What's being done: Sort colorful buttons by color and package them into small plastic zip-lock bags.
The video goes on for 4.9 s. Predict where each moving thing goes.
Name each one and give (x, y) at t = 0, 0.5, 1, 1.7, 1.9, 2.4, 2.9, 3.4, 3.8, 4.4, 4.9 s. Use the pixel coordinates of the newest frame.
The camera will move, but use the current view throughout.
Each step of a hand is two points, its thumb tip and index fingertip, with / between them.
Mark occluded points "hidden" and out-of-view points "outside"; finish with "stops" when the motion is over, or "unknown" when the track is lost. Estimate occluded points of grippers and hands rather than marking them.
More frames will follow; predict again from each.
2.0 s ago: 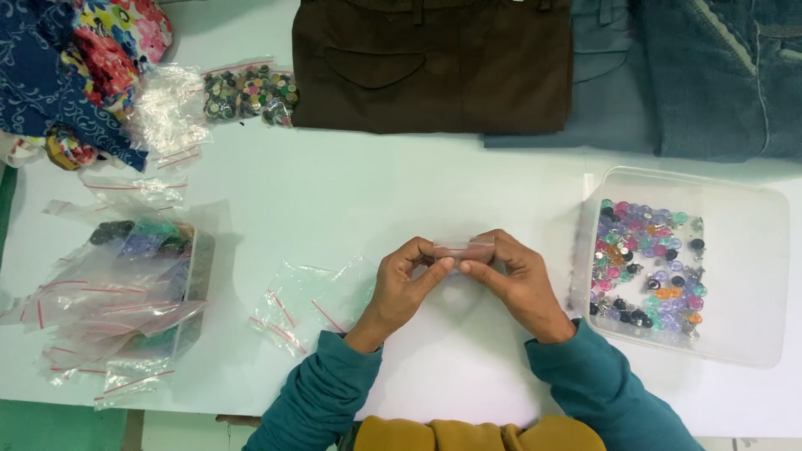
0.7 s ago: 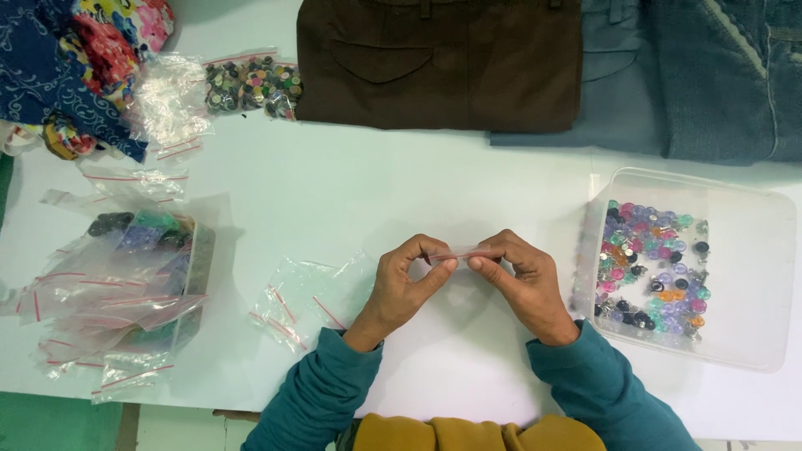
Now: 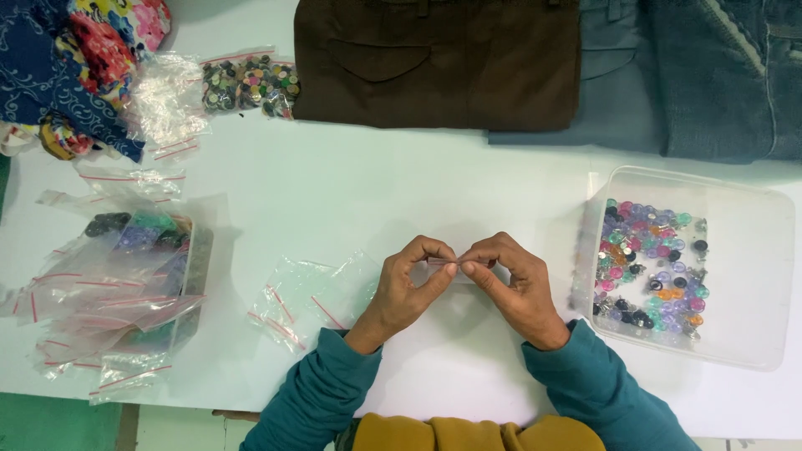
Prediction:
zip bag of purple buttons: (457, 267) (455, 266) (456, 260) (452, 258) (464, 262) (452, 267) (421, 268) (292, 256) (140, 185) (136, 219) (136, 219)
left hand: (455, 266)/(454, 261) (445, 260)/(448, 257) (455, 258)/(453, 254) (449, 257)/(447, 254) (461, 270)/(456, 264) (439, 257)/(443, 257) (371, 278)/(374, 276) (136, 304)/(128, 280) (131, 293)/(109, 277) (76, 298)/(59, 293) (401, 204)/(409, 185)
right hand: (463, 263)/(459, 260) (453, 272)/(451, 263) (456, 264)/(453, 257) (459, 263)/(461, 247) (479, 250)/(474, 242) (448, 278)/(448, 271) (415, 292)/(413, 292) (259, 291)/(269, 288) (70, 220)/(76, 209) (133, 250)/(94, 230) (483, 167)/(472, 113)

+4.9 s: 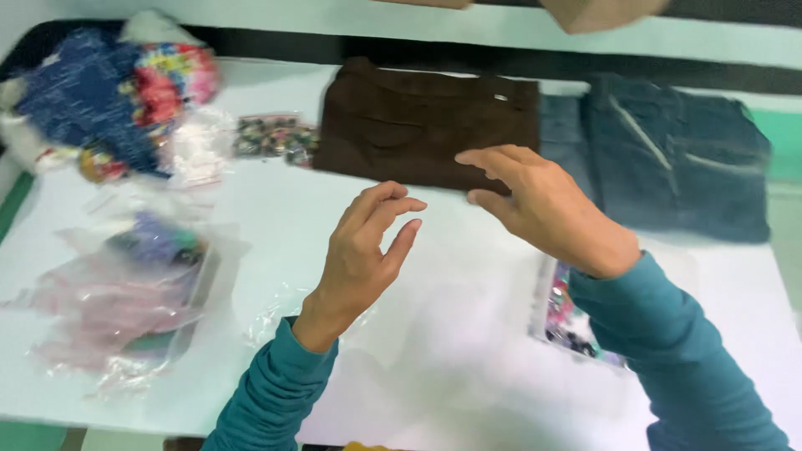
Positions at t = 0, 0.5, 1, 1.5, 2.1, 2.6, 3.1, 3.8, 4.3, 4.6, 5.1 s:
pink button: hidden hidden hidden hidden hidden hidden hidden hidden (585, 297) (487, 290) (416, 295)
pink button: hidden hidden hidden hidden hidden hidden hidden hidden hidden (526, 294) (432, 295)
left hand: (412, 221)/(420, 206) (564, 285)/(574, 272) (552, 329)/(552, 325) (561, 329)/(566, 322) (559, 320)/(566, 317) (578, 317)/(582, 308) (597, 297)/(627, 286) (577, 302)/(591, 294) (588, 302)/(588, 287) (492, 294)/(484, 285) (418, 299)/(412, 291)
right hand: (473, 198)/(466, 163) (641, 317)/(632, 279) (636, 346)/(612, 322) (613, 365)/(604, 325) (628, 362)/(622, 314) (607, 333)/(599, 314) (640, 310)/(622, 287) (613, 320)/(605, 310) (618, 305)/(613, 294) (538, 299)/(534, 287) (439, 295)/(435, 291)

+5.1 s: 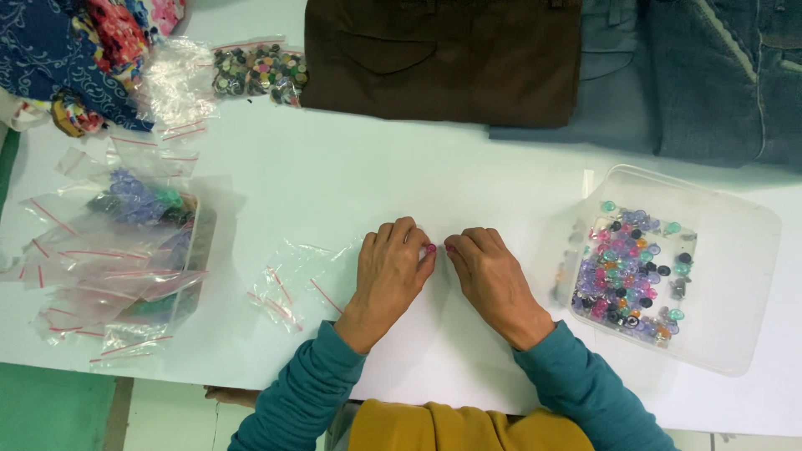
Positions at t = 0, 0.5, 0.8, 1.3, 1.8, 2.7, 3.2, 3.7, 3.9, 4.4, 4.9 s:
pink button: hidden hidden hidden hidden hidden hidden (447, 270) (430, 267) stops
pink button: hidden hidden hidden hidden hidden hidden (498, 289) (445, 267) stops
left hand: (431, 254)/(424, 246) (453, 248)/(452, 235) (586, 258)/(597, 247) (610, 241)/(611, 244) (614, 236)/(612, 237) (633, 252)/(635, 245) (439, 272)/(441, 269) (422, 270)/(419, 267) (424, 269)/(421, 264) (502, 269)/(509, 261) (599, 246)/(607, 250)
right hand: (454, 250)/(450, 246) (477, 265)/(469, 254) (623, 273)/(619, 261) (654, 270)/(644, 255) (650, 275)/(643, 264) (664, 256)/(663, 246) (505, 301)/(504, 285) (451, 269)/(444, 262) (450, 271)/(446, 261) (539, 310)/(539, 292) (651, 301)/(645, 288)

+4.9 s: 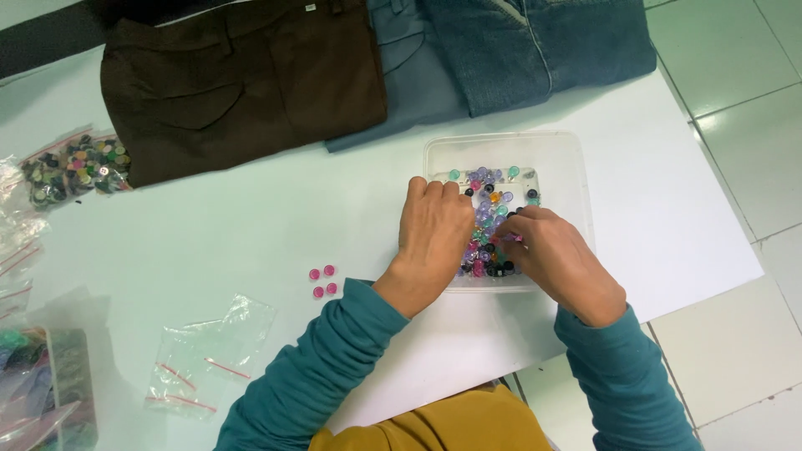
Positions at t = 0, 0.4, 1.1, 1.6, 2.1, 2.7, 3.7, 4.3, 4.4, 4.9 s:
pink button: hidden hidden hidden (328, 269) (320, 316) (320, 311) hidden hidden hidden (321, 311)
pink button: hidden hidden hidden (449, 252) (338, 307) (338, 303) hidden hidden hidden (338, 304)
left hand: (449, 216)/(455, 217) (447, 205)/(455, 200) (452, 200)/(461, 195) (314, 272)/(304, 272) (310, 324)/(300, 318) (310, 325)/(299, 314) (440, 205)/(446, 199) (449, 199)/(450, 193) (438, 203)/(435, 200) (287, 327)/(282, 332)
right hand: (508, 246)/(501, 236) (500, 247)/(491, 236) (496, 228)/(497, 226) (437, 264)/(434, 251) (319, 312)/(323, 308) (322, 307)/(324, 302) (476, 217)/(471, 209) (473, 214)/(472, 211) (475, 212)/(471, 207) (358, 310)/(357, 301)

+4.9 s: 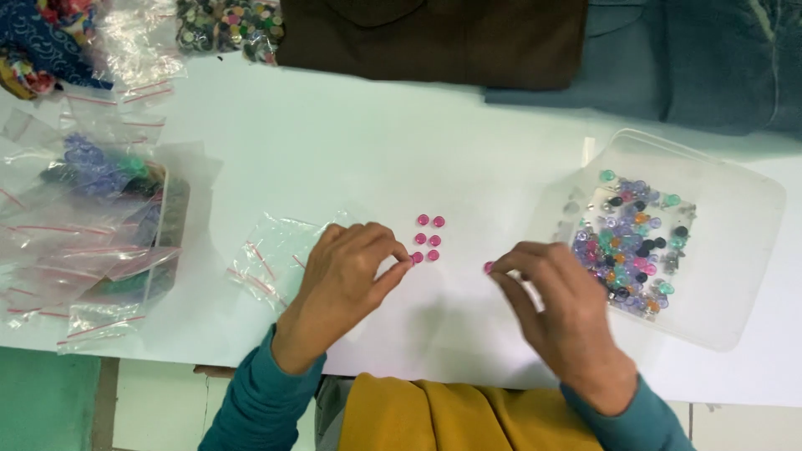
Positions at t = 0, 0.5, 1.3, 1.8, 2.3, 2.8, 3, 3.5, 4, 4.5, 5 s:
clear zip bag with red seal: (313, 241) (313, 241) (313, 241) (313, 241) (313, 241) (313, 241) (313, 241) (313, 241) (313, 241) (313, 241) (339, 252)
pink button: (411, 261) (414, 272) hidden hidden hidden hidden (413, 277) stops
pink button: (490, 267) (432, 272) hidden hidden hidden hidden (429, 275) stops
pink button: hidden hidden hidden hidden hidden (530, 232) (441, 274) (417, 298) stops
pink button: hidden hidden hidden hidden hidden (661, 240) (559, 296) (427, 296) stops
left hand: (407, 261)/(398, 263) (413, 275)/(409, 269) (523, 257)/(519, 256) (588, 239)/(604, 242) (593, 229)/(599, 230) (533, 235)/(527, 229) (439, 281)/(438, 268) (411, 302)/(407, 295) (405, 297)/(407, 285) (347, 296)/(350, 288) (306, 302)/(310, 291)
right hand: (492, 274)/(500, 266) (441, 273)/(440, 269) (539, 302)/(545, 285) (656, 268)/(646, 260) (650, 264)/(641, 257) (673, 242)/(673, 241) (569, 301)/(571, 296) (433, 298)/(428, 290) (428, 298)/(424, 288) (388, 279)/(382, 268) (363, 269)/(358, 267)

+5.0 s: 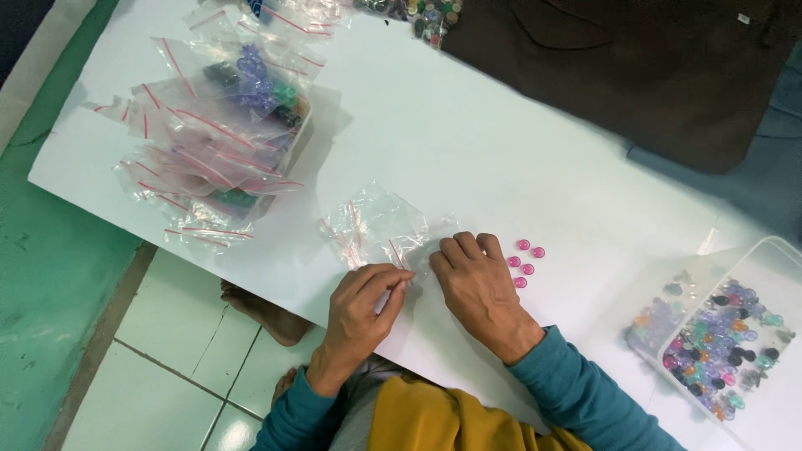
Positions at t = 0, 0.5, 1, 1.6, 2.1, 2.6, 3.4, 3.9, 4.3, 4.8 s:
clear zip bag with red seal: (425, 243) (508, 273) (578, 257) (547, 253) (527, 262) (517, 260) (512, 252) (501, 236) (498, 236) (504, 244)
pink button: (523, 244) (523, 244) (523, 244) (523, 244) (523, 244) (523, 244) (523, 244) (523, 244) (545, 239) hidden
pink button: (538, 252) (538, 252) (538, 252) (538, 252) (538, 252) (538, 252) (538, 252) (537, 252) (555, 244) hidden
left hand: (402, 281)/(412, 272) (504, 291)/(515, 250) (571, 260)/(569, 249) (554, 268)/(549, 250) (536, 310)/(560, 242) (527, 306)/(554, 249) (529, 288)/(541, 251) (515, 271)/(528, 220) (512, 274)/(523, 220) (518, 282)/(532, 232)
right hand: (445, 268)/(440, 263) (521, 295)/(509, 304) (618, 287)/(615, 270) (574, 259)/(568, 258) (548, 267)/(543, 272) (539, 276)/(536, 266) (533, 276)/(543, 272) (542, 255)/(547, 240) (547, 247)/(552, 231) (555, 262)/(565, 239)

